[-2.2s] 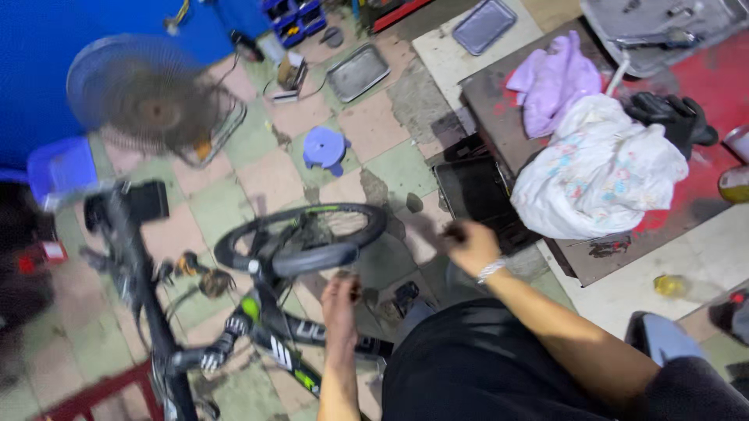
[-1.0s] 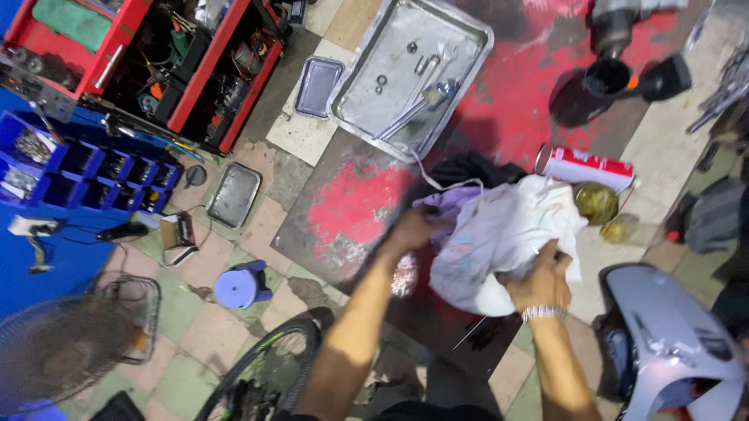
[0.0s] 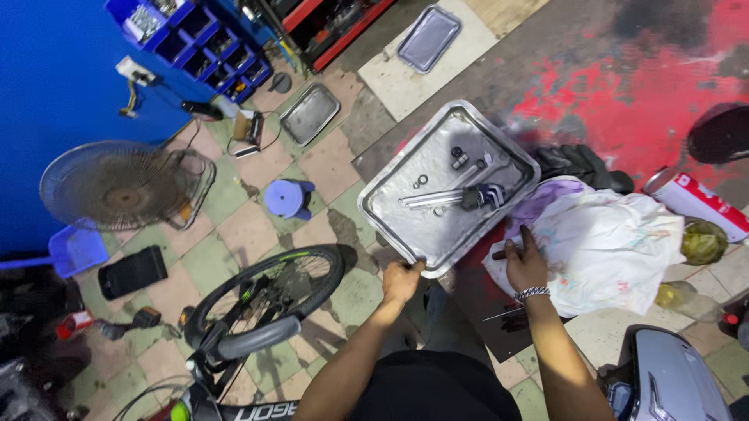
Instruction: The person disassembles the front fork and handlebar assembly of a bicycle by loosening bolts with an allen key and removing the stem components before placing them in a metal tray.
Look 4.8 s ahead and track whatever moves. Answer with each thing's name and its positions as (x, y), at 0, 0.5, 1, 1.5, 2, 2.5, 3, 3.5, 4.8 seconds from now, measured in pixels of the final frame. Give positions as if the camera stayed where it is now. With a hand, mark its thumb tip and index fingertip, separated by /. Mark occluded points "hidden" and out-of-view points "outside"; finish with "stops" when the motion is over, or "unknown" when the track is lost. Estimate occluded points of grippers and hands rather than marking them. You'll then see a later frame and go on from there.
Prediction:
white patterned cloth: (603, 251) (610, 237) hidden hidden hidden hidden hidden hidden hidden
large metal tray with tools: (449, 187) (459, 183) (485, 133) stops
silver allen key: hidden hidden (457, 237) (329, 340) (257, 379) outside (182, 417) (191, 413) (194, 409)
black handlebar with stem: (160, 404) (160, 404) (160, 404) (160, 404) (160, 404) (160, 404) (160, 404) (160, 404) (158, 378)
black and green bicycle frame: (217, 403) (217, 403) (217, 403) (217, 403) (217, 403) (217, 403) (217, 403) (217, 403) outside
left hand: (424, 261)/(413, 270) (435, 253)/(413, 231) (428, 372)/(421, 365) (243, 394)/(233, 375) (225, 418)/(229, 404) outside (193, 420)/(190, 411) (195, 410)/(192, 417) (192, 407)/(208, 407)
right hand: (509, 243)/(524, 226) (511, 246)/(531, 225) (434, 250)/(447, 243) (322, 329)/(333, 325) (287, 351)/(284, 346) (213, 405)/(184, 375) (224, 393)/(201, 371) (222, 391)/(203, 369) (158, 401)/(165, 393)

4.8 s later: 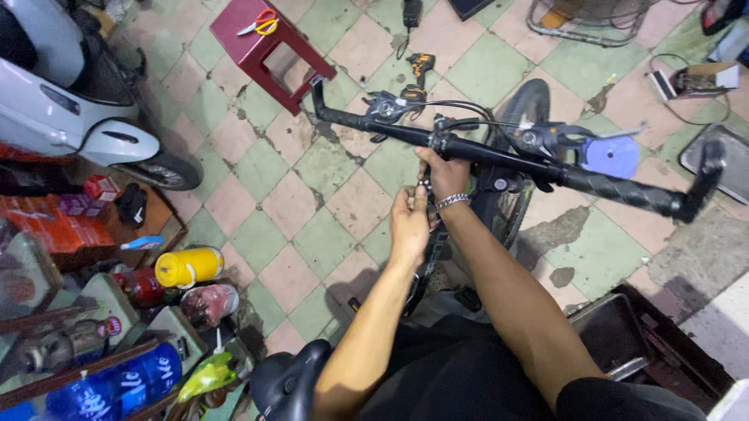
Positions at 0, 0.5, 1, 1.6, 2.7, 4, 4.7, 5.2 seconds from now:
silver allen key: (417, 189) (389, 187) (395, 186) (398, 187) (396, 185) (386, 192) (397, 193) (401, 189)
black handlebar with stem: (442, 141) (432, 145) (434, 146) (437, 147) (432, 146) (414, 155) stops
black and green bicycle frame: (426, 263) (408, 256) (408, 258) (408, 260) (405, 262) (408, 268) stops
left hand: (422, 189)/(418, 201) (379, 181)/(380, 167) (385, 185)/(395, 172) (379, 171)/(394, 174) (392, 184)/(393, 170) (415, 186)/(403, 182) (419, 203)/(415, 193) (416, 199)/(411, 187)
right hand: (420, 150)/(428, 154) (412, 151)/(421, 158) (413, 153)/(424, 157) (417, 151)/(427, 161) (414, 154)/(431, 146) (434, 168)/(438, 156) (397, 204)/(390, 195) (399, 208)/(399, 193)

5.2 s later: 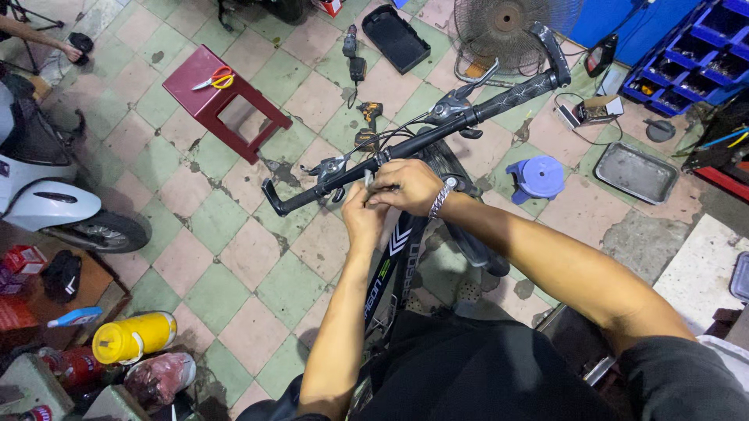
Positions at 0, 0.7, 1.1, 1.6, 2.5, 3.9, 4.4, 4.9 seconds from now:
silver allen key: (374, 187) (369, 191) (374, 184) (363, 172) (430, 138) (440, 191) (432, 196) (432, 198)
left hand: (388, 198)/(382, 188) (386, 198)/(379, 193) (388, 198)/(381, 190) (385, 199)/(378, 191) (406, 181)/(389, 184) (399, 189)/(388, 192) (399, 187)/(384, 184) (387, 183)/(376, 193)
right hand: (377, 201)/(375, 188) (374, 197)/(369, 186) (379, 194)/(373, 185) (374, 190)/(368, 177) (419, 158)/(413, 142) (433, 208)/(430, 193) (426, 214)/(424, 201) (426, 215)/(424, 202)

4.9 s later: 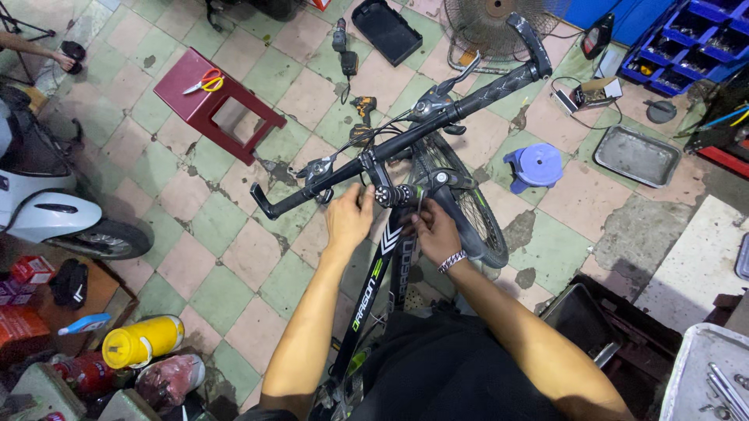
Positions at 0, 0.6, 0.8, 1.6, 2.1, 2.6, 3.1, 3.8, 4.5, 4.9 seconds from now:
silver allen key: (419, 199) (418, 206) (415, 218) (634, 384) hidden hidden hidden hidden hidden hidden
black handlebar with stem: (369, 158) (369, 158) (369, 158) (369, 158) (369, 158) (376, 143) (385, 131) (380, 114) (366, 123) (348, 121)
black and green bicycle frame: (378, 265) (378, 265) (378, 265) (378, 265) (378, 265) (378, 265) (380, 254) (390, 254) (390, 258) (381, 259)
small black stem top cap: (382, 194) (370, 212) (387, 221) hidden hidden hidden hidden hidden hidden hidden
left hand: (372, 188)/(362, 198) (361, 206)/(362, 203) (383, 219)/(384, 212) (554, 356)/(554, 340) (590, 379)/(584, 356) (374, 179)/(356, 179) (400, 166)/(399, 167) (378, 161)/(378, 162) (379, 165)/(381, 165) (379, 148)/(381, 151)
right hand: (414, 217)/(412, 203) (413, 219)/(409, 209) (407, 225)/(407, 216) (628, 374)/(630, 380) (665, 374)/(721, 395) (445, 223)/(451, 206) (393, 203)/(393, 190) (399, 202)/(396, 186) stops

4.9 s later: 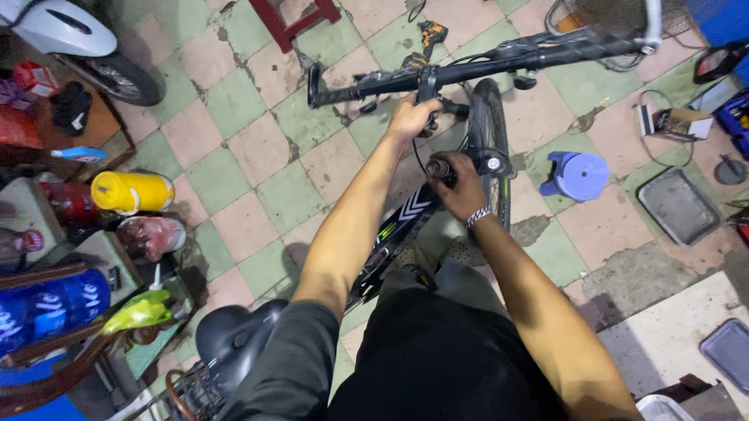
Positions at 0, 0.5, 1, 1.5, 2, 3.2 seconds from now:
black handlebar with stem: (428, 77) (421, 78) (366, 126) (254, 206) (254, 206) hidden
black and green bicycle frame: (392, 230) (395, 185) (375, 216) (345, 243) (356, 188) hidden
left hand: (438, 106)/(437, 110) (434, 96)/(421, 97) (416, 138)/(415, 136) (324, 331)/(328, 326) (328, 339)/(330, 337) (271, 276)/(267, 270)
right hand: (431, 182)/(435, 159) (442, 172)/(441, 146) (445, 165)/(449, 146) (400, 186)/(411, 158) (340, 244)/(349, 210) (218, 335)/(222, 310)

